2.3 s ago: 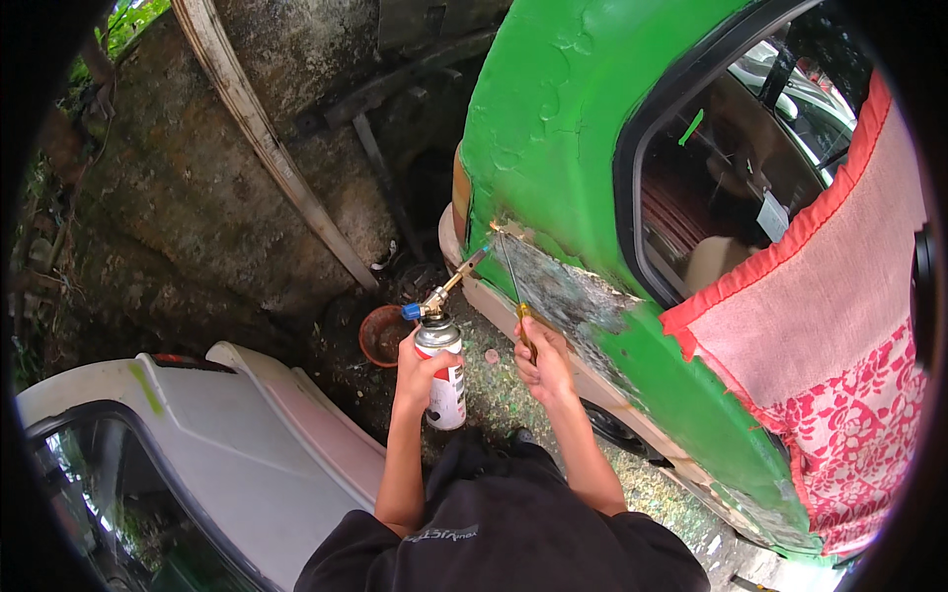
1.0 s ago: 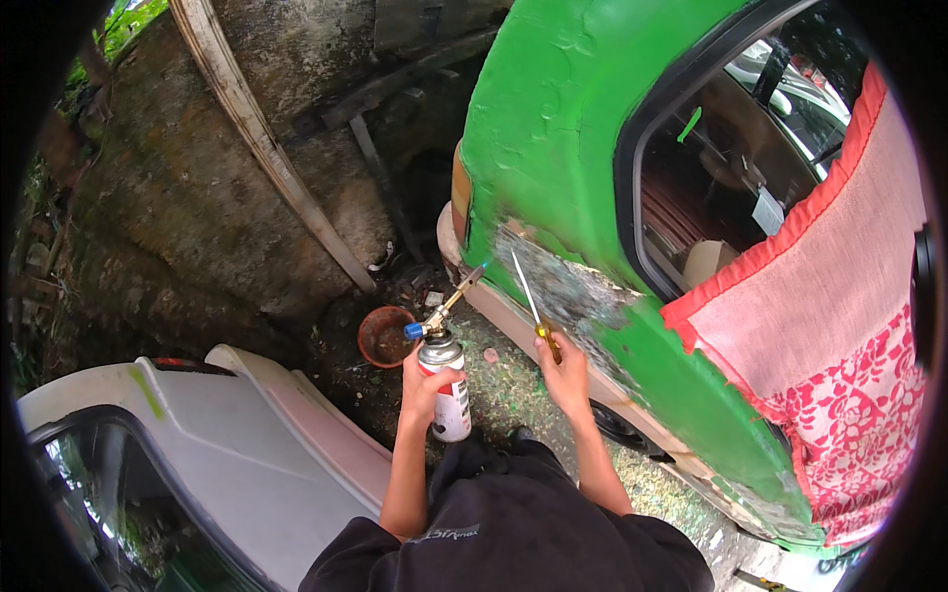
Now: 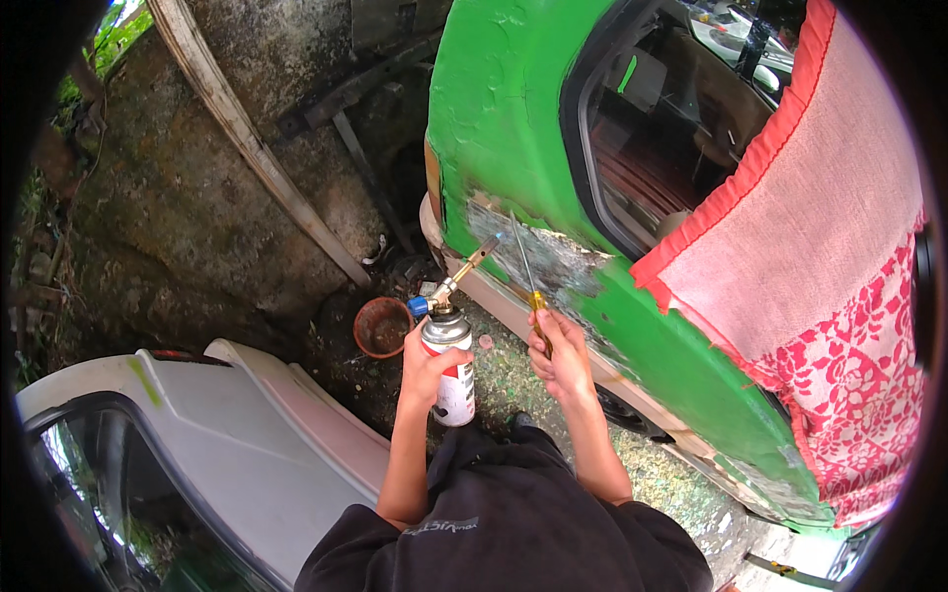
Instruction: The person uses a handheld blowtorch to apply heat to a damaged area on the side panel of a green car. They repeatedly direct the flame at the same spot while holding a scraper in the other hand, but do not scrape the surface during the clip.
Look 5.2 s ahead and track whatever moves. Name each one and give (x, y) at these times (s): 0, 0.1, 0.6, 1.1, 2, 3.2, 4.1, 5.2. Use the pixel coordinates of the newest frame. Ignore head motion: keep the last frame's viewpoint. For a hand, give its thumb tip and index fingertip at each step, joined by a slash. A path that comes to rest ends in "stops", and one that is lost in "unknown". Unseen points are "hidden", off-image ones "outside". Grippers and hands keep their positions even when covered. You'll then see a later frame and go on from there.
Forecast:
blowtorch with gas canister: (449, 357) (447, 359) (451, 354) (446, 348) (412, 363) (437, 358) (431, 363) (426, 356)
yellow-handled screwdriver: (533, 289) (542, 299) (535, 292) (538, 298) (540, 299) (532, 294) (515, 281) (527, 288)
left hand: (465, 356)/(460, 330) (464, 355)/(459, 331) (465, 347)/(460, 324) (464, 342)/(458, 318) (426, 355)/(419, 335) (451, 350)/(444, 326) (445, 356)/(435, 333) (441, 349)/(431, 326)
right hand: (546, 312)/(535, 324) (551, 317)/(539, 331) (549, 315)/(536, 330) (547, 329)/(540, 327) (547, 329)/(538, 325) (536, 318)/(528, 315) (524, 310)/(517, 311) (534, 312)/(526, 319)

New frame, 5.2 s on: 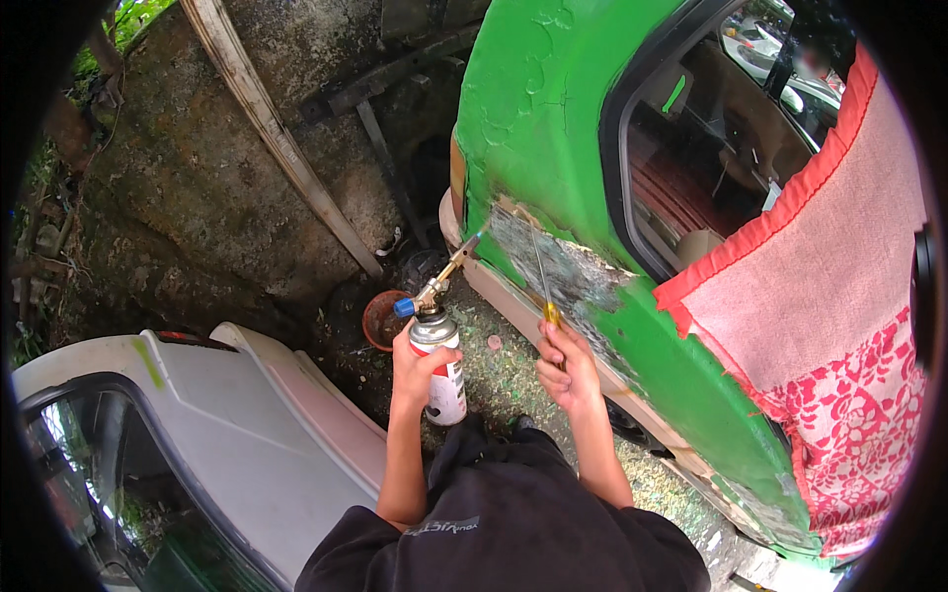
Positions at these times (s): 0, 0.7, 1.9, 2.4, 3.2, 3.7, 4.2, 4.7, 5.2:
blowtorch with gas canister: (438, 358) (440, 351) (441, 356) (449, 356) (459, 390) (468, 387) (469, 386) (476, 365) (466, 359)
yellow-handled screwdriver: (547, 297) (542, 298) (537, 293) (530, 284) (540, 289) (529, 284) (559, 312) (545, 301) (529, 282)
left hand: (455, 353)/(446, 328) (456, 349)/(451, 319) (459, 355)/(454, 329) (467, 350)/(459, 324) (473, 379)/(455, 365) (484, 375)/(465, 360) (487, 382)/(471, 361) (494, 359)/(477, 340) (483, 355)/(468, 332)
right hand: (552, 323)/(543, 329) (548, 325)/(542, 331) (541, 317)/(537, 322) (536, 312)/(531, 315) (541, 313)/(540, 318) (535, 308)/(534, 312) (563, 334)/(558, 342) (552, 324)/(548, 330) (527, 305)/(529, 312)

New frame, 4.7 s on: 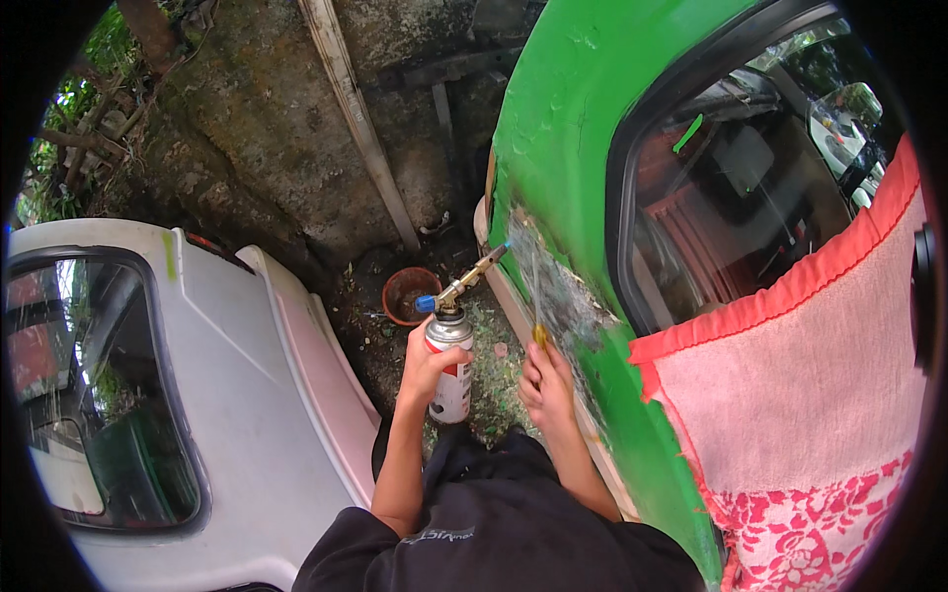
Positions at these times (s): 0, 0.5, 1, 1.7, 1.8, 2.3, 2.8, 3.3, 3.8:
blowtorch with gas canister: (449, 355) (442, 347) (441, 338) (425, 355) (440, 353) (448, 340) (449, 342) (454, 356) (439, 379)
yellow-handled screwdriver: (536, 320) (526, 296) (525, 299) (541, 326) (542, 334) (553, 346) (551, 344) (554, 342) (557, 331)
left hand: (467, 356)/(459, 333) (459, 349)/(454, 323) (462, 339)/(456, 315) (442, 360)/(439, 335) (456, 357)/(453, 331) (464, 343)/(462, 319) (464, 344)/(465, 320) (468, 353)/(466, 330) (456, 376)/(445, 356)
right hand: (535, 344)/(530, 349) (517, 317)/(516, 324) (522, 325)/(520, 329) (533, 351)/(531, 353) (534, 361)/(534, 363) (549, 372)/(547, 379) (552, 371)/(547, 379) (556, 366)/(548, 374) (556, 357)/(548, 357)

